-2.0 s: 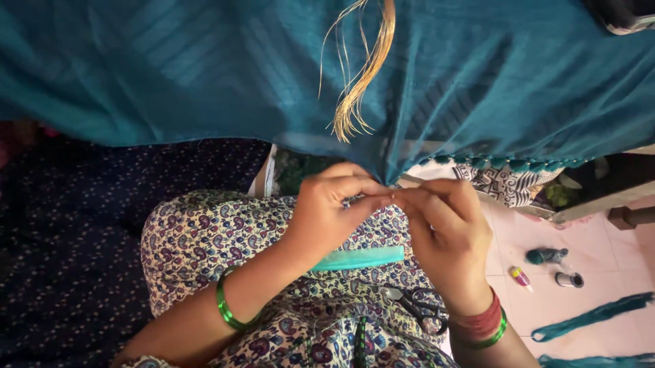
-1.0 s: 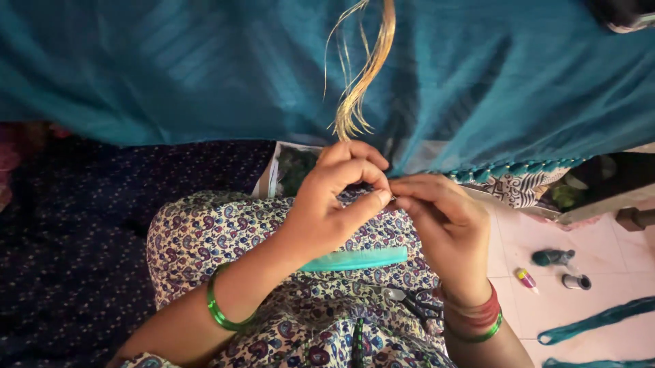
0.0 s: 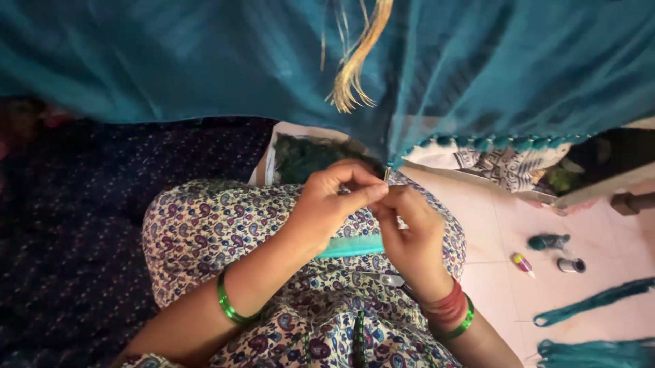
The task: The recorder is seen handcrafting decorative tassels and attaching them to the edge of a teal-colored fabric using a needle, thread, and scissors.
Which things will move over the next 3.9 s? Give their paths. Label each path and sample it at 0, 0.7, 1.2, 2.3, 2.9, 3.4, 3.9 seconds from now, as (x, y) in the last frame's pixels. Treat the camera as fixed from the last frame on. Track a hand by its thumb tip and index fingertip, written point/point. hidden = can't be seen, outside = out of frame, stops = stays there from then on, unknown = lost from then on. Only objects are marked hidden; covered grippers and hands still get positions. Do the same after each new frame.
teal fabric with tassels: (333, 66) (334, 62) (332, 60) (338, 57) (343, 51) (357, 78) (357, 78)
black-handled scissors: (399, 282) (410, 301) (438, 289) (472, 215) (434, 181) (413, 279) hidden
teal thread bundle with needle: (382, 172) (378, 151) (382, 165) (373, 154) (369, 165) (287, 234) (335, 214)
thin gold thread strand: (387, 176) (380, 149) (378, 163) hidden hidden hidden hidden
left hand: (380, 192)/(379, 190) (371, 158)/(365, 159) (371, 165)/(366, 169) (373, 165)/(381, 167) (371, 166)/(381, 165) (285, 228)/(295, 235) (334, 190)/(345, 197)
right hand: (383, 204)/(383, 203) (439, 334)/(430, 310) (442, 334)/(446, 323) (481, 272)/(509, 248) (443, 230)/(475, 208) (435, 297)/(429, 280) (347, 219)/(346, 215)

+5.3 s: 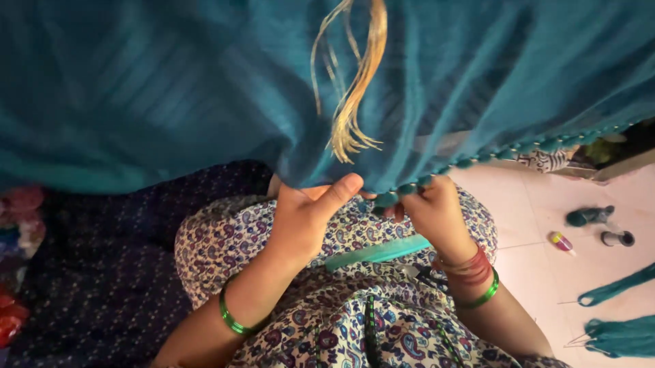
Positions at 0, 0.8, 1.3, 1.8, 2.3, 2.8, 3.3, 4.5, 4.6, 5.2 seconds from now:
teal fabric with tassels: (322, 92) (318, 87) (311, 79) (305, 81) (302, 88) (310, 88) (305, 86) (307, 84) (308, 84) (312, 82)
teal thread bundle with needle: (380, 211) hidden hidden hidden (389, 205) (367, 211) (381, 198) (373, 179) (376, 171) (363, 194)
left hand: (354, 181)/(356, 156) (363, 201)/(366, 177) (363, 188)/(369, 191) (373, 172)/(376, 180) (368, 197)/(373, 215) (376, 178)/(389, 188) (376, 185)/(387, 214) (365, 169)/(385, 180) (362, 169)/(381, 180) (363, 193)/(378, 196)
right hand: (396, 188)/(390, 188) (391, 197)/(387, 199) (376, 193)/(375, 188) (390, 203)/(371, 202) (399, 210)/(408, 198) (380, 191)/(388, 195) (409, 171)/(420, 176) (441, 146)/(444, 151) (458, 139)/(465, 148) (374, 266)/(372, 229)

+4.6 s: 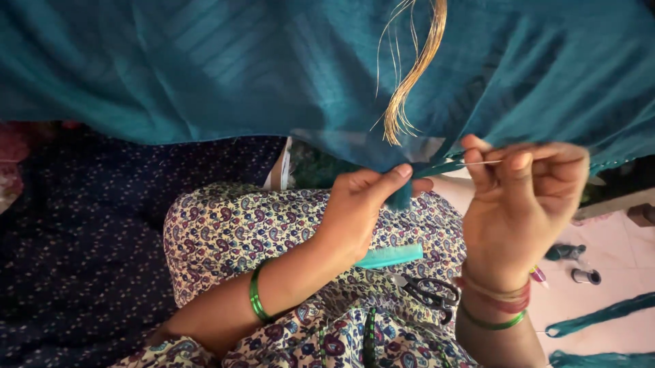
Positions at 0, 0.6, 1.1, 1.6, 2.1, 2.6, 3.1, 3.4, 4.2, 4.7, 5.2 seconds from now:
teal fabric with tassels: (358, 80) (363, 79) (361, 94) (381, 120) (372, 113) (367, 106) (360, 88) (357, 83) (357, 86) (357, 76) (374, 74)
turquoise comb: (382, 257) (382, 257) (382, 257) (369, 259) (389, 198) (416, 242) (475, 208) (473, 202) (449, 208) (367, 262) (358, 263)
teal thread bundle with needle: (420, 174) (396, 195) (399, 181) (399, 182) (398, 182) (393, 178) (380, 201) (380, 197) (379, 188) (389, 191) (406, 186)
left hand: (405, 170)/(420, 185) (397, 195)/(411, 200) (393, 168)/(386, 159) (413, 165)/(413, 159) (407, 161)/(410, 153) (408, 163)/(410, 155) (395, 168)/(388, 177) (396, 166)/(391, 176) (392, 169)/(392, 176) (392, 197)/(399, 202) (405, 191)/(402, 174)
right hand: (514, 156)/(517, 166) (406, 266)/(404, 230) (409, 171)/(397, 170) (381, 271)/(370, 247) (405, 210)/(402, 191) (433, 241)/(419, 229) (468, 216)/(445, 200) (466, 212)/(436, 204) (470, 201)/(443, 183) (397, 254)/(392, 231) (416, 185)/(400, 184)

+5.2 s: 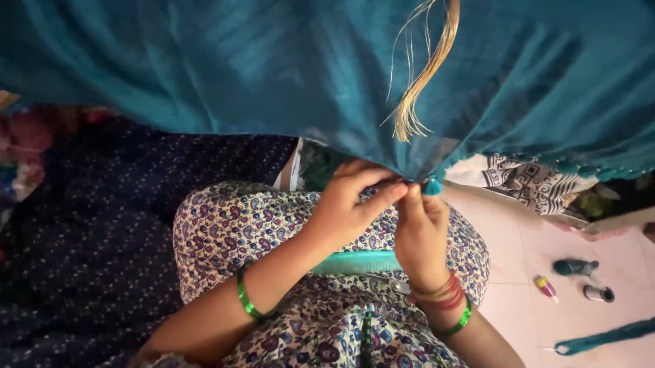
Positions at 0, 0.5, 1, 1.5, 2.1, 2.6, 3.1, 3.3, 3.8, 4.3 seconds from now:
teal fabric with tassels: (368, 77) (353, 81) (353, 69) (349, 82) (342, 84) (345, 87) (354, 79) (354, 79) (337, 68) (356, 71)
teal thread bundle with needle: (402, 187) (395, 201) (393, 194) (390, 187) (387, 196) (388, 195) (390, 210) (385, 206) (373, 196) (362, 187)
thin gold thread strand: hidden hidden (420, 125) (399, 166) (394, 180) (401, 176) (410, 189) (394, 186) (391, 187) (388, 189)
left hand: (400, 191)/(397, 175) (400, 188)/(407, 190) (412, 192)/(414, 193) (381, 173)/(390, 174) (381, 183)/(389, 185) (384, 179)/(392, 181) (394, 198)/(398, 197) (391, 199)/(393, 197) (364, 183)/(366, 167) (378, 192)/(382, 183)
right hand: (412, 186)/(397, 185) (436, 172)/(446, 161) (423, 165)/(421, 163) (569, 276)/(559, 253) (393, 241)/(391, 196) (438, 235)/(433, 204) (426, 194)/(423, 182) (409, 181)/(398, 174) (381, 155)/(374, 156) (403, 193)/(400, 181)

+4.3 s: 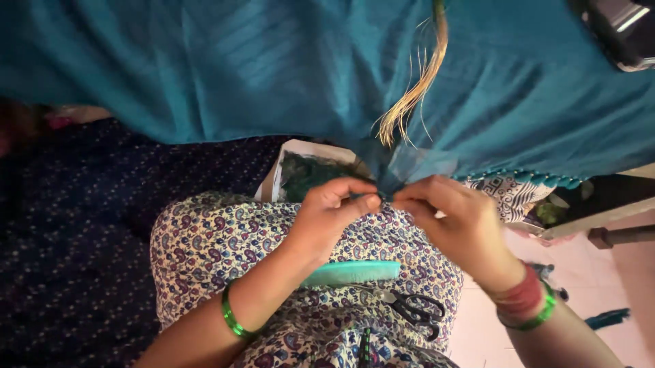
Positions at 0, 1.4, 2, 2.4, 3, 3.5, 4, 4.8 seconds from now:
teal fabric with tassels: (358, 80) (345, 79) (353, 68) (349, 77) (345, 81) (346, 80) (352, 78) (353, 78)
teal thread bundle with needle: (358, 196) (333, 201) (356, 188) (359, 203) (348, 207) (375, 199) hidden hidden
left hand: (374, 202)/(378, 193) (361, 199)/(353, 189) (375, 191)/(372, 182) (376, 201)/(372, 192) (374, 208)/(366, 200) (380, 213)/(374, 206) (388, 213)/(386, 205) (378, 209)/(378, 207)
right hand: (403, 204)/(401, 193) (374, 192)/(360, 182) (409, 172)/(395, 156) (391, 192)/(387, 190) (384, 199)/(385, 199) (391, 194)/(399, 195) (414, 208)/(405, 196) (401, 209)/(398, 196)

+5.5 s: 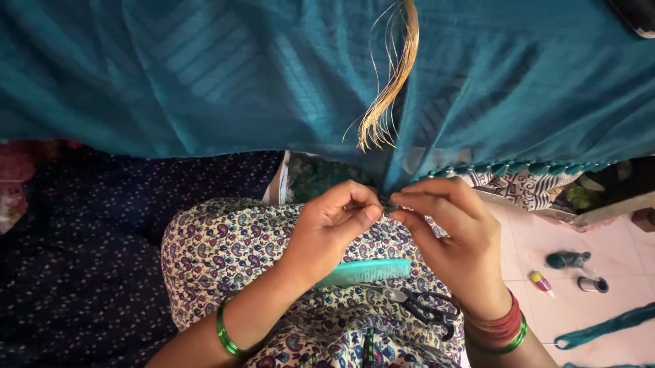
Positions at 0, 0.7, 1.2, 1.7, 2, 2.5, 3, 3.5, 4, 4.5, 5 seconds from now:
thin gold thread strand: (389, 209) (378, 203) (384, 207) (383, 209) (383, 212) (380, 205) (387, 206) (384, 207) (367, 197) (397, 207) (398, 208)
left hand: (376, 213)/(377, 211) (372, 210)/(368, 207) (372, 228)/(372, 218) (388, 236)/(383, 221) (366, 213)/(381, 192) (369, 204)/(362, 200) (371, 211)/(365, 210) (378, 215)/(376, 208) (365, 206)/(359, 198) (390, 217)/(386, 207) (385, 215)/(379, 210)
right hand: (398, 214)/(400, 195) (390, 207)/(385, 193) (403, 195)/(400, 194) (391, 221)/(392, 215) (394, 225)/(393, 223) (410, 219)/(391, 207) (417, 214)/(402, 199) (396, 198)/(390, 184) (386, 202)/(372, 190) (408, 210)/(409, 199) (422, 212)/(421, 209)

